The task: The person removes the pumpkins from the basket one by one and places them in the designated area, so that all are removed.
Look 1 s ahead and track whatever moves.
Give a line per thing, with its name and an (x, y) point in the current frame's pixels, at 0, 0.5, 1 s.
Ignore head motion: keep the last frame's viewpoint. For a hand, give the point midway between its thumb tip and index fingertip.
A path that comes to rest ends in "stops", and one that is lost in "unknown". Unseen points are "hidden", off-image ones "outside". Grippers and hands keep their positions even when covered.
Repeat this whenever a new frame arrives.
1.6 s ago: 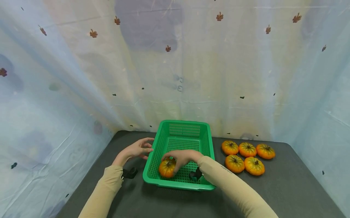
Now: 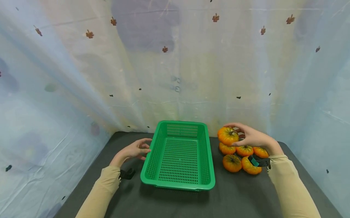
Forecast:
small orange pumpkin: (228, 136) (254, 140) (267, 155)
right hand: (227, 136) (252, 139) (267, 153)

